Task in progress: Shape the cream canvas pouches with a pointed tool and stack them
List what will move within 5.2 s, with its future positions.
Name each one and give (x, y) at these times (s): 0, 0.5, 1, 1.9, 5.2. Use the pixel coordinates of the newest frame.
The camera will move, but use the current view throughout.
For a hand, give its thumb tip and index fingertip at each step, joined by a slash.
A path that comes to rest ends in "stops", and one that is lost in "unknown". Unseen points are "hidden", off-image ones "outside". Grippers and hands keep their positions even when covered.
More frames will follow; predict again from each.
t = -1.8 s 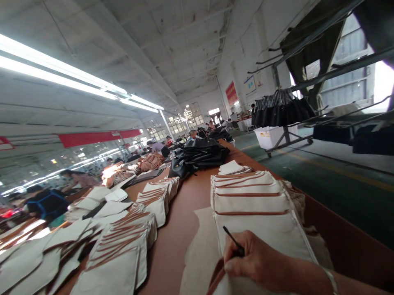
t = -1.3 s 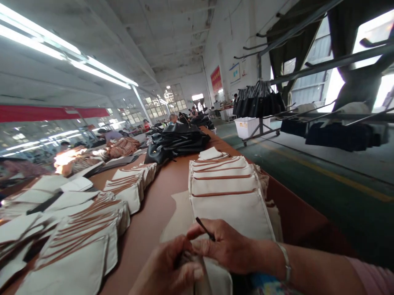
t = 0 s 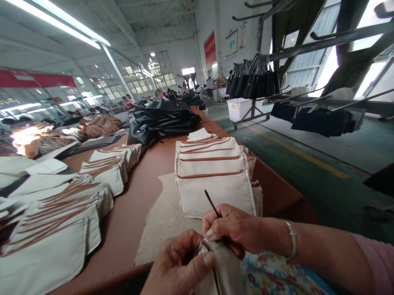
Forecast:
thin black pointed tool: (214, 206) (216, 208) (216, 207) (222, 209) (213, 140)
left hand: (215, 255)/(209, 264) (210, 246)/(205, 257) (206, 249)/(207, 257) (201, 229)/(202, 249) (212, 200)/(212, 188)
right hand: (209, 238)/(208, 241) (209, 237)/(209, 239) (210, 235)/(211, 237) (215, 243)/(211, 241) (212, 151)/(210, 152)

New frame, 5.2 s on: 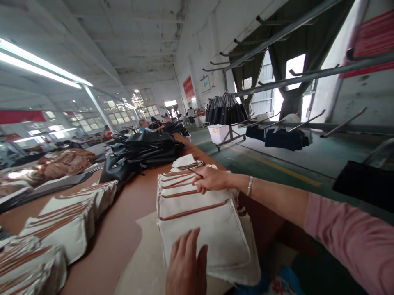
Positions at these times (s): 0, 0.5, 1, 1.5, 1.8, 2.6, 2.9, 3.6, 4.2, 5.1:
thin black pointed tool: (196, 173) (191, 190) (191, 195) (184, 203) (176, 277) (200, 258) (196, 265) outside (219, 259) (218, 246)
cream pouch with brown trim: (204, 238) (204, 239) outside outside outside outside outside outside outside outside
cream pouch with brown trim: (191, 202) (191, 202) (206, 226) (202, 230) stops
left hand: (201, 247)/(200, 230) (223, 224)/(224, 220) unknown
right hand: (196, 185)/(194, 187) (197, 200)/(197, 198) (198, 201)/(196, 200) (189, 215)/(187, 212) outside outside outside outside (208, 293)/outside (208, 286)/(215, 293)

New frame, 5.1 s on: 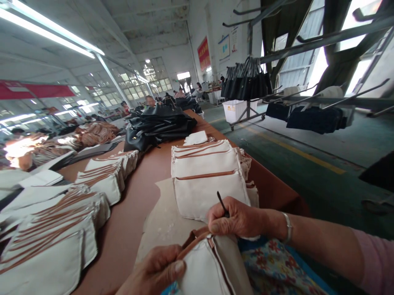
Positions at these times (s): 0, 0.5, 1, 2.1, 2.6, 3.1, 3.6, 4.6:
thin black pointed tool: (223, 205) (185, 239) (192, 219) (213, 209) (213, 205) (211, 212) (223, 229) (216, 222)
cream pouch with brown trim: (209, 266) (214, 277) (182, 290) (213, 264) (214, 260) (217, 265) (213, 265) (222, 269)
left hand: (183, 262)/(183, 281) (186, 282)/(184, 288) outside (207, 239)/(203, 250) (209, 236)/(206, 250) (210, 235)/(206, 250) unknown
right hand: (211, 230)/(217, 236) (189, 290)/(188, 260) (188, 247)/(188, 236) (210, 235)/(208, 237) (211, 228)/(212, 234) (211, 240)/(210, 237) (214, 240)/(210, 244) (213, 246)/(222, 248)

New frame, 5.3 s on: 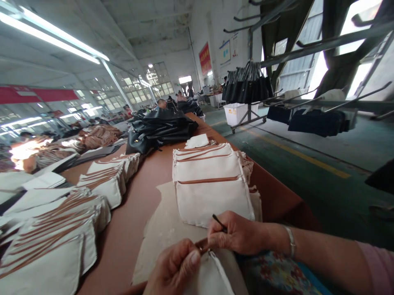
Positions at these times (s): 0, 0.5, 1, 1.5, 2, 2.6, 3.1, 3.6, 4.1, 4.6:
thin black pointed tool: (220, 224) (166, 200) (223, 119) (204, 162) (205, 165) (202, 212) (204, 239) (212, 229) (212, 228) (210, 231)
cream pouch with brown trim: (212, 275) (162, 236) hidden hidden hidden hidden hidden hidden hidden hidden
cream pouch with brown trim: (213, 201) (213, 201) (213, 201) (225, 205) (219, 229) (168, 284) (182, 282) (192, 284) (203, 279) (209, 283)
right hand: (210, 243)/(214, 246) (160, 233)/(163, 227) (209, 126)/(210, 128) (211, 171)/(207, 171) (209, 174)/(206, 175) (185, 242)/(186, 239) (204, 244)/(199, 240) (202, 254)/(208, 255) (209, 249)/(212, 252) (209, 263)/(209, 254)

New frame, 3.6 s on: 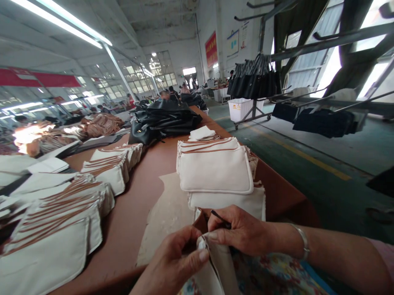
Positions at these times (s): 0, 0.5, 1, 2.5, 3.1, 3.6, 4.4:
thin black pointed tool: (220, 218) (220, 217) (218, 219) (220, 216) (224, 214) (236, 245) (231, 212)
cream pouch with brown trim: (215, 266) (226, 260) (235, 263) (248, 257) (244, 258) (247, 253) (285, 249)
left hand: (211, 247)/(205, 255) (212, 246)/(212, 256) (217, 245)/(211, 256) (218, 238)/(217, 255) (223, 241)/(214, 256) (215, 233)/(216, 258) (230, 242)/(223, 261)
right hand: (211, 241)/(216, 242) (218, 236)/(220, 239) (217, 250)/(217, 241) (222, 241)/(221, 237) (225, 243)/(219, 240) (232, 245)/(228, 252) (229, 237)/(236, 241)

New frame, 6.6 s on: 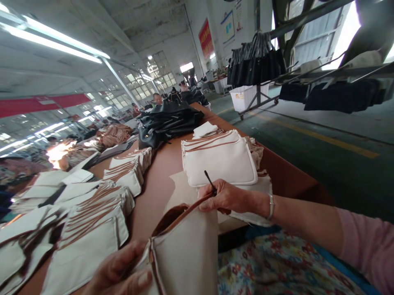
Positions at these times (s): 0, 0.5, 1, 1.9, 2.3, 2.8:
thin black pointed tool: (211, 183) (224, 212) (228, 204) (227, 199) (231, 203) (254, 240)
cream pouch with brown trim: (183, 254) (219, 253) (223, 244) (226, 244) (228, 245) (224, 245)
right hand: (201, 212)/(201, 211) (224, 235)/(211, 227) (225, 221)/(222, 222) (230, 223)/(226, 222) (232, 222)/(226, 222) (239, 229)/(235, 232)

